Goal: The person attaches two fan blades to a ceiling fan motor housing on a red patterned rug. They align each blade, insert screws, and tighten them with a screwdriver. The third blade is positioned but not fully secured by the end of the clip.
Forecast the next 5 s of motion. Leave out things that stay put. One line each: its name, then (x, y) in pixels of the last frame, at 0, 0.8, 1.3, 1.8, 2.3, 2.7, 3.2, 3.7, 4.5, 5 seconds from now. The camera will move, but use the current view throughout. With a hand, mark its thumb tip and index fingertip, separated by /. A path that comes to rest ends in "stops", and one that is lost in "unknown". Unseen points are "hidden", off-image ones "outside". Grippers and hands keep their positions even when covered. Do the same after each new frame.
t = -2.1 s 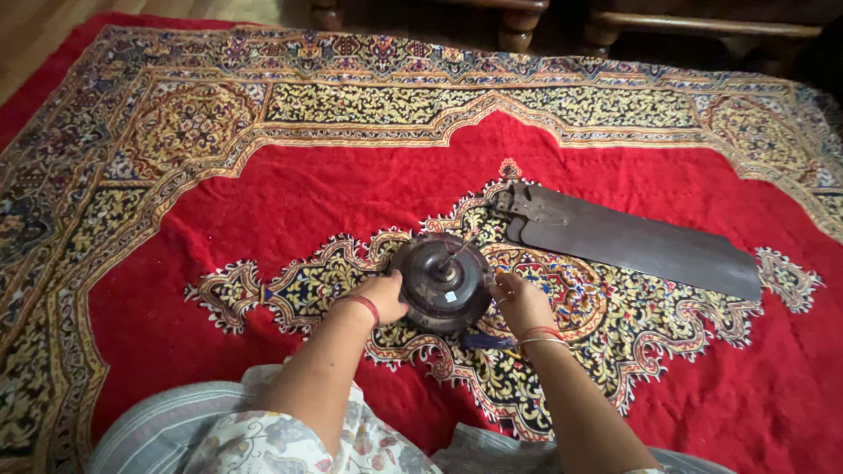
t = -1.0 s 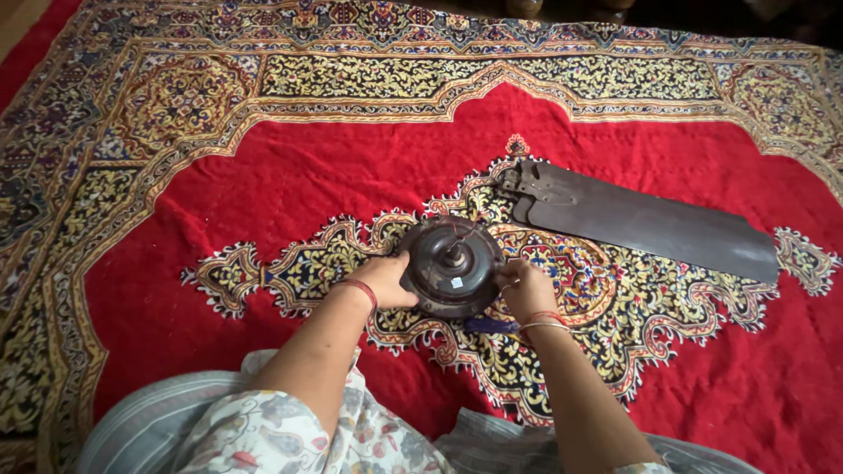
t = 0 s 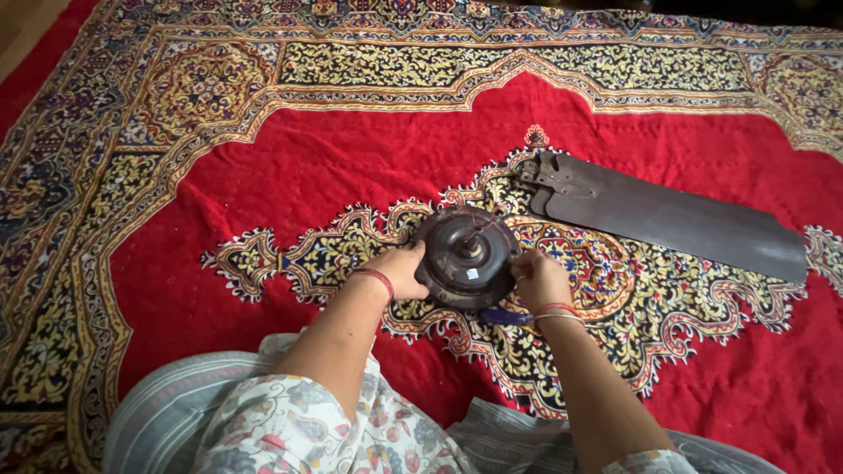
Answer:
left hand: (422, 293)/(420, 241) (425, 294)/(420, 243) (425, 296)/(420, 242) (425, 296)/(420, 242) (455, 298)/(455, 248) (453, 299)/(455, 247) (452, 296)/(453, 246) stops
right hand: (516, 270)/(517, 264) (513, 269)/(520, 263) (512, 273)/(523, 270) (513, 274)/(527, 270) (516, 271)/(521, 265) (515, 269)/(517, 265) (516, 257)/(517, 248) (517, 257)/(512, 246) (515, 256)/(516, 246) (516, 256)/(520, 250)

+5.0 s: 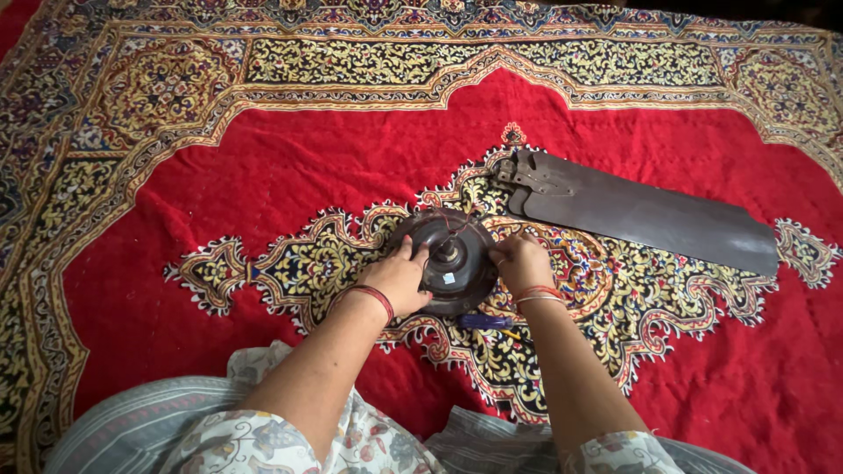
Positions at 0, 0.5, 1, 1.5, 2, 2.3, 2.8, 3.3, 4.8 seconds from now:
dark brown fan blade: (640, 213) (640, 213) (640, 213) (635, 210) (639, 203) (646, 203) (605, 130) (788, 206) (661, 272)
stacked pair of brown fan blades: (637, 219) (637, 219) (637, 219) (631, 214) (634, 208) (641, 207) (581, 137) (432, 115) (304, 187)
left hand: (429, 297)/(424, 245) (429, 297)/(422, 245) (426, 295)/(419, 244) (421, 293)/(414, 244) (420, 293)/(412, 243) (405, 286)/(412, 248) (416, 160)/(454, 154) (279, 159)/(327, 137) (531, 285)/(528, 272)
right hand: (496, 256)/(500, 250) (503, 252)/(494, 248) (566, 224)/(557, 222) (585, 206)/(564, 222) (604, 203)/(580, 204) (596, 207)/(597, 201) (557, 183)/(564, 164) (665, 228)/(664, 218) (599, 275)/(590, 267)

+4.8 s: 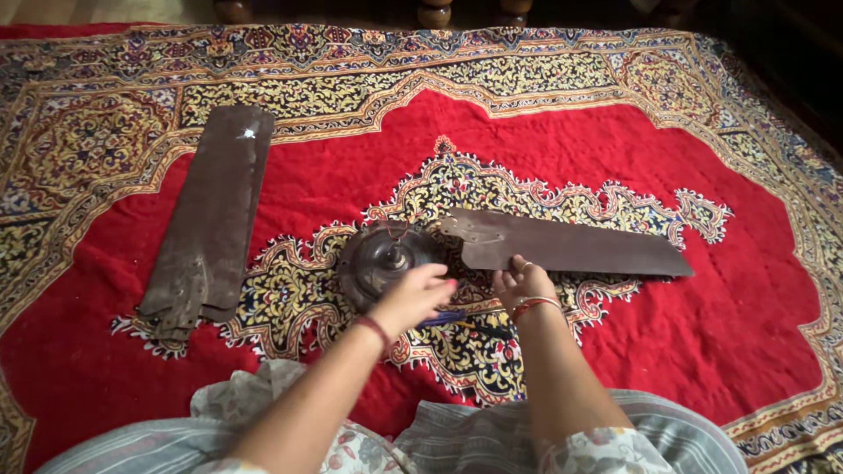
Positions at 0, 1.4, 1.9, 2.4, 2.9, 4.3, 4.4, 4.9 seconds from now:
dark brown fan blade: (566, 248) (556, 264) (577, 295) (570, 292) (566, 291) (562, 285) stops
left hand: (452, 279)/(450, 268) (466, 297)/(467, 306) (474, 316)/(470, 324) (462, 277)/(468, 297) (428, 280)/(435, 291) (419, 309)/(421, 306) stops
right hand: (520, 261)/(512, 255) (536, 279)/(526, 279) (543, 268)/(534, 264) (495, 282)/(491, 276) (458, 267)/(451, 254) (447, 278)/(447, 262) (447, 280)/(446, 262) (441, 280)/(439, 262)

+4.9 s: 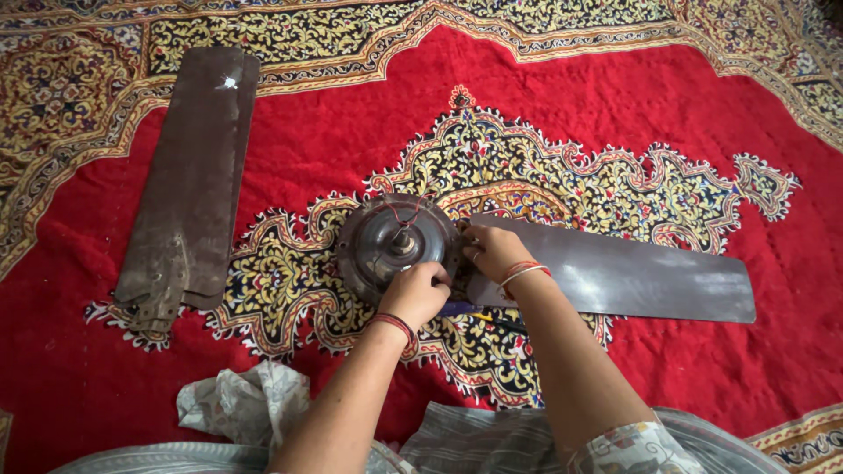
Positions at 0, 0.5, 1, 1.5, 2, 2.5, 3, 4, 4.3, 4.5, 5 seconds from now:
dark brown fan blade: (605, 273) (603, 270) (603, 270) (602, 269) (600, 260) (599, 259) (596, 251) stops
left hand: (443, 285)/(446, 282) (444, 285)/(446, 279) (452, 294)/(458, 254) (445, 288)/(455, 253) (446, 289)/(456, 254) (438, 289)/(452, 252) (438, 290)/(450, 249) (441, 287)/(452, 253) stops
right hand: (468, 251)/(465, 231) (467, 252)/(463, 229) (468, 249)/(464, 230) (526, 217)/(526, 227) (528, 217)/(524, 220) (517, 216)/(519, 218) (514, 211)/(515, 209) (473, 240)/(464, 223) (470, 239)/(460, 226) stops

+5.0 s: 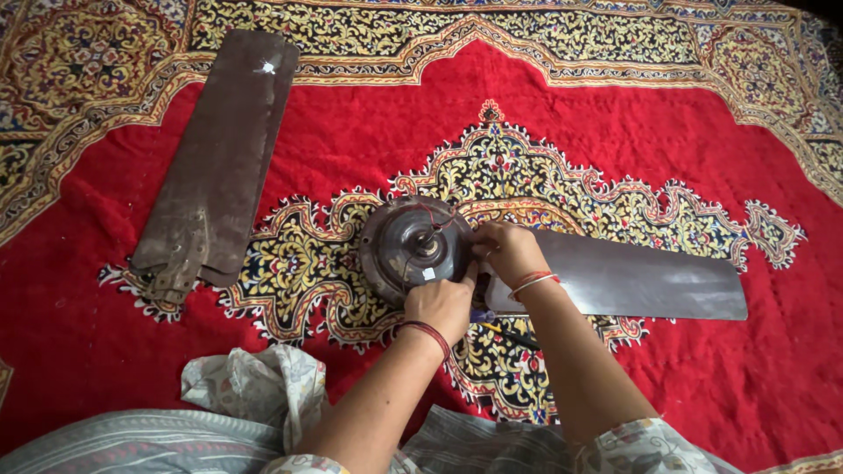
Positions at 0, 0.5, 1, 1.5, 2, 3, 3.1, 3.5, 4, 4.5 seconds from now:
left hand: (458, 294)/(471, 264) (459, 292)/(471, 268) (457, 292)/(471, 263) (457, 292)/(472, 261) (458, 293)/(472, 262) (458, 293)/(473, 262) (458, 292)/(473, 262) (457, 294)/(472, 261) (458, 293)/(462, 292) (457, 293)/(472, 262)
right hand: (479, 249)/(474, 237) (479, 251)/(479, 240) (476, 251)/(479, 241) (476, 252)/(480, 242) (477, 249)/(482, 239) (474, 245)/(480, 240) (476, 247)/(478, 240) (484, 250)/(475, 238) (479, 249)/(469, 237) (534, 231)/(533, 231)

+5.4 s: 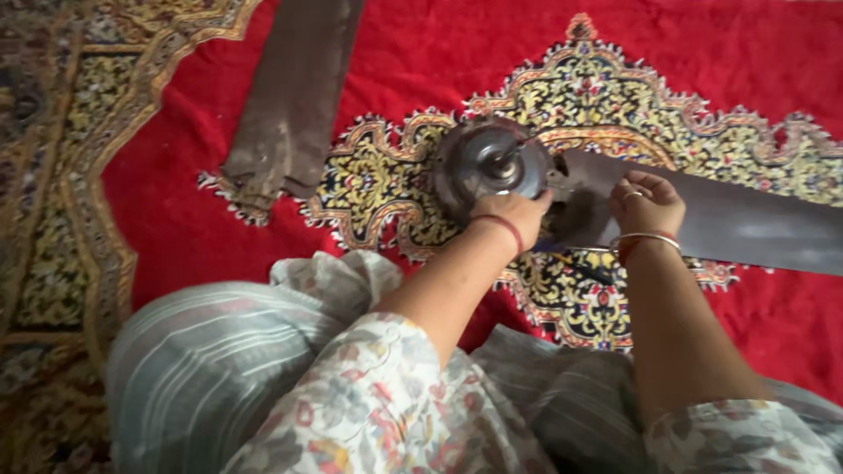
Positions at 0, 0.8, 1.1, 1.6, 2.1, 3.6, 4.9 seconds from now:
left hand: (532, 210)/(546, 190) (530, 215)/(546, 201) (532, 214)/(540, 212) (529, 219)/(543, 207) (532, 213)/(543, 203) (536, 195)/(517, 212) (529, 213)/(539, 194)
right hand: (621, 184)/(630, 176) (558, 184)/(561, 173) (558, 181)/(556, 167) (555, 176)/(553, 157) (559, 174)/(554, 157) (550, 180)/(546, 167) (554, 175)/(550, 163)

